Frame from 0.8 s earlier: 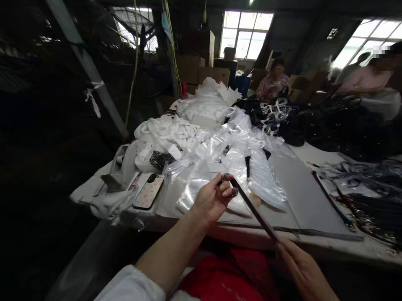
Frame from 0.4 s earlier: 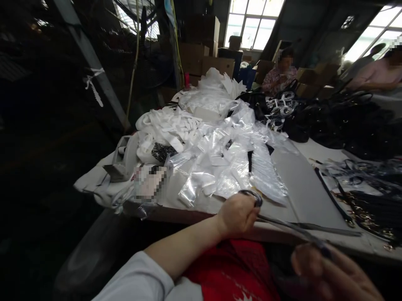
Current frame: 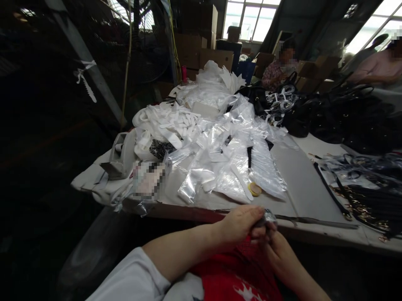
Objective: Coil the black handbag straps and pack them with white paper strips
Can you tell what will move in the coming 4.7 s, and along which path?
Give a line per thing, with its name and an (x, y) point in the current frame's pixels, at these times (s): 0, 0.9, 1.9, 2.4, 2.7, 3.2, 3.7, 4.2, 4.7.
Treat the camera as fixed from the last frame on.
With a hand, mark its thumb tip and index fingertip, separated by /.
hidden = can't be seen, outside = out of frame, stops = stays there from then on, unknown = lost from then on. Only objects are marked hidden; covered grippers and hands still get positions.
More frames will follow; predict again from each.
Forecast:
black handbag strap: (268, 219) (261, 222) (236, 187) (235, 178) (254, 201) (258, 226) (248, 221) (244, 240) (244, 241)
left hand: (263, 205)/(272, 229) (258, 198)/(264, 222) (221, 166)/(230, 185) (219, 158)/(234, 168) (259, 207)/(258, 205) (264, 239)/(250, 234) (244, 199)/(254, 220) (252, 220)/(251, 221) (244, 218)/(248, 222)
right hand: (256, 235)/(249, 230) (258, 236)/(247, 228) (287, 230)/(280, 224) (258, 239)/(251, 226) (265, 246)/(253, 251) (271, 236)/(264, 227) (254, 219)/(243, 225) (247, 231)/(244, 227) (248, 237)/(241, 235)

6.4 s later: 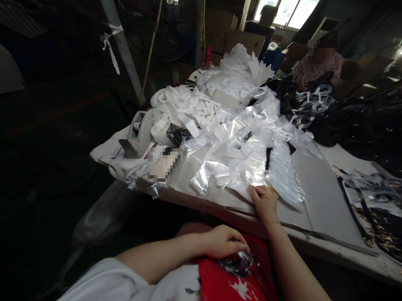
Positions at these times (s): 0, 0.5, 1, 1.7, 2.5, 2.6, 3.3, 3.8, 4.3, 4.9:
black handbag strap: (239, 263) (239, 264) (240, 265) (241, 267) (241, 267) (241, 268) (242, 267) (240, 266) (235, 258) (231, 261)
white paper strip: hidden hidden hidden hidden hidden hidden (245, 184) (299, 174) (265, 215) (239, 249)
left hand: (245, 248)/(249, 253) (247, 249)/(250, 254) (247, 251)/(250, 256) (247, 252)/(250, 256) (248, 255)/(251, 258) (248, 255)/(252, 258) (248, 256)/(252, 260) (247, 254)/(250, 257) (241, 238)/(240, 246) (244, 240)/(242, 251)
right hand: (251, 188)/(249, 187) (252, 187)/(249, 187) (250, 188)/(249, 187) (248, 188)/(247, 188) (247, 188)/(246, 188) (247, 188)/(246, 188) (249, 187)/(249, 189) (296, 175)/(291, 177) (271, 232)/(272, 236) (242, 258)/(246, 264)

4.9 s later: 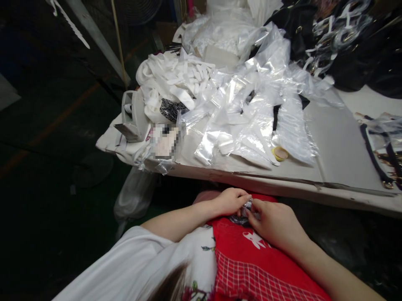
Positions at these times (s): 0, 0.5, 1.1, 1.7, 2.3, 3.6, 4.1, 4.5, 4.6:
black handbag strap: (241, 215) (246, 212) (252, 218) (254, 218) (251, 213) (253, 206) (314, 131) hidden hidden
white paper strip: (248, 205) (259, 214) (257, 199) (255, 198) (257, 199) (261, 192) (317, 129) hidden hidden
left hand: (252, 197)/(251, 206) (250, 197)/(252, 204) (260, 207)/(255, 211) (258, 206)/(254, 211) (262, 195)/(253, 206) (253, 173)/(250, 178) unknown
right hand: (251, 211)/(255, 216) (260, 214)/(268, 218) (256, 192)/(258, 203) (255, 193)/(257, 196) (263, 196)/(257, 193) (285, 185)/(276, 189) (334, 133)/(326, 135) (307, 163)/(302, 161) (307, 166)/(302, 165)

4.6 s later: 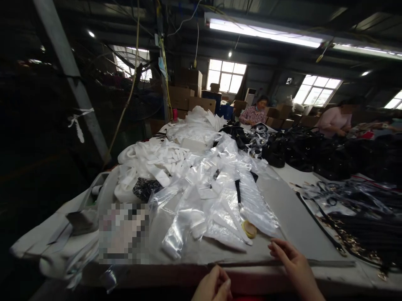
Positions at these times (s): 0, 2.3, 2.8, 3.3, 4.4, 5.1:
black handbag strap: hidden (335, 181) (269, 251) outside outside (262, 295)
right hand: (275, 244)/(272, 241) (351, 181)/(342, 180) unknown

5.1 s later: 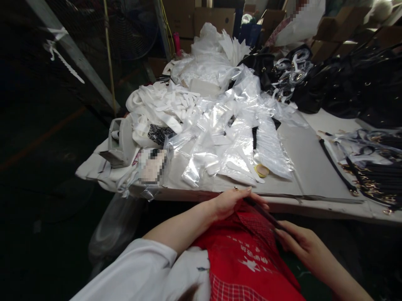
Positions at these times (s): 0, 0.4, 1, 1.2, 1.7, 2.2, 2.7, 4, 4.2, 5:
black handbag strap: (265, 213) (272, 223) (269, 200) (271, 202) (277, 208) (253, 210) (272, 208) (258, 182) (277, 207) (256, 189)
left hand: (249, 187)/(265, 204) (266, 215)/(271, 234) (257, 181)/(263, 189) (274, 185)/(282, 186) (279, 205)/(275, 225) (258, 179)/(262, 185) (269, 190)/(276, 215) (263, 184)/(260, 182) (273, 206)/(259, 214) (254, 168)/(261, 172)
right hand: (278, 233)/(270, 230) (297, 227)/(286, 214) (273, 224)/(265, 218) (263, 221)/(258, 215) (278, 214)/(275, 192) (249, 257)/(250, 259) (275, 214)/(264, 195) (281, 240)/(270, 246) (297, 212)/(292, 221) (256, 222)/(241, 225)

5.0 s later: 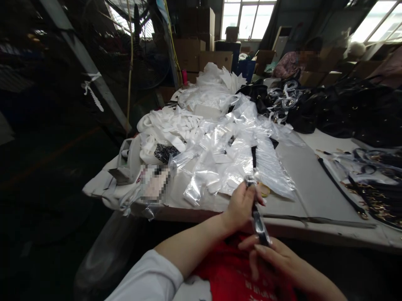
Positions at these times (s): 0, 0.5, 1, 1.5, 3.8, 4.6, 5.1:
black handbag strap: (256, 209) (260, 240) (248, 213) (253, 234) (266, 242) (241, 268) (237, 257)
left hand: (253, 187)/(260, 192) (269, 259)/(249, 243) (241, 191)/(255, 214) (255, 208)/(255, 208) (256, 217)/(267, 211) (247, 252)/(249, 255) (242, 239)/(243, 243)
right hand: (258, 245)/(244, 249) (271, 249)/(271, 258) (255, 221)/(243, 217) (259, 229)/(250, 222) (265, 246)/(257, 235) (254, 198)/(255, 196) (252, 182)/(252, 183)

